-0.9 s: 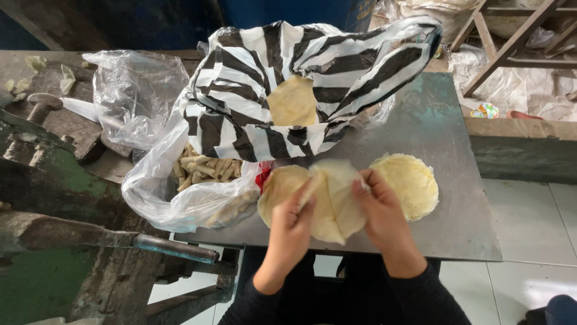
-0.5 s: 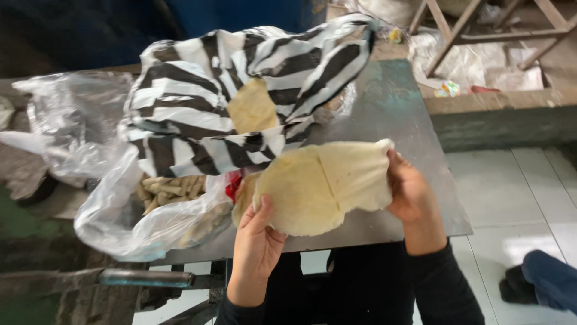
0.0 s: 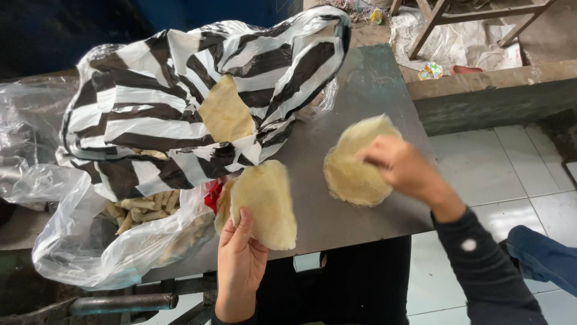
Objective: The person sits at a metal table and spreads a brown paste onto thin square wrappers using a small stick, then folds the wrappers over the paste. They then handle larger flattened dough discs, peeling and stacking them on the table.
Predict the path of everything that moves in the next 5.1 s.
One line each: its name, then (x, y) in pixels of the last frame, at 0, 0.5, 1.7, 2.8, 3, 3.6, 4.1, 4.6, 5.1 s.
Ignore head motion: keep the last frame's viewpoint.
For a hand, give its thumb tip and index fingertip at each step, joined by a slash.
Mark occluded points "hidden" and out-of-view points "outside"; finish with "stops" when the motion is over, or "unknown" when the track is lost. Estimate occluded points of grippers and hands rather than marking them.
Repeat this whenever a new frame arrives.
thin round dough wrapper: (365, 144) (359, 166) (356, 181) (356, 181) (356, 181) (356, 181) hidden hidden hidden
thin round dough wrapper: hidden hidden hidden (322, 224) (311, 224) (389, 160) (358, 168) (356, 172) (361, 170)
small bunch of dough wrappers: (265, 204) (278, 205) (309, 198) (297, 219) (278, 215) (264, 210) (254, 209) (265, 210) (298, 198)
left hand: (242, 212)/(252, 198) (256, 212)/(264, 200) (295, 200)/(301, 183) (299, 220)/(298, 213) (286, 215)/(286, 207) (236, 205)/(241, 189) (239, 208)/(238, 187) (251, 210)/(249, 189) (259, 213)/(281, 184)
right hand: (371, 161)/(360, 156) (357, 198)/(346, 189) (326, 187)/(319, 185) (332, 204)/(315, 201) (328, 213)/(310, 206) (398, 132)/(392, 130) (347, 193)/(344, 184) (381, 162)/(367, 152) (323, 222)/(331, 192)

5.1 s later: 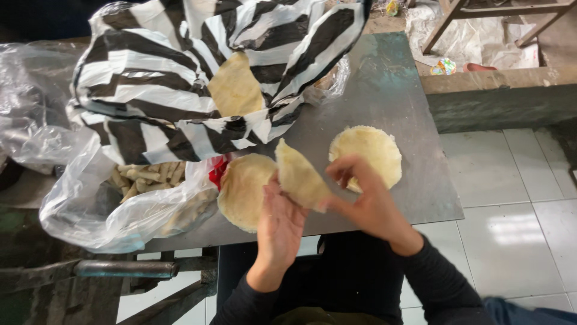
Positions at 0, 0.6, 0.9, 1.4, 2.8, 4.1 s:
small bunch of dough wrappers: (301, 178) (308, 186) (306, 192) (304, 202) (323, 212) (309, 277)
left hand: (262, 189)/(285, 164) (302, 193)/(302, 175) (292, 189)/(296, 179) (302, 200)/(307, 179) (316, 212)/(316, 200) (300, 267)/(299, 259)
right hand: (324, 202)/(334, 173) (315, 190)/(314, 187) (325, 181)/(317, 177) (311, 216)/(313, 186) (330, 211)/(322, 204) (309, 265)/(314, 256)

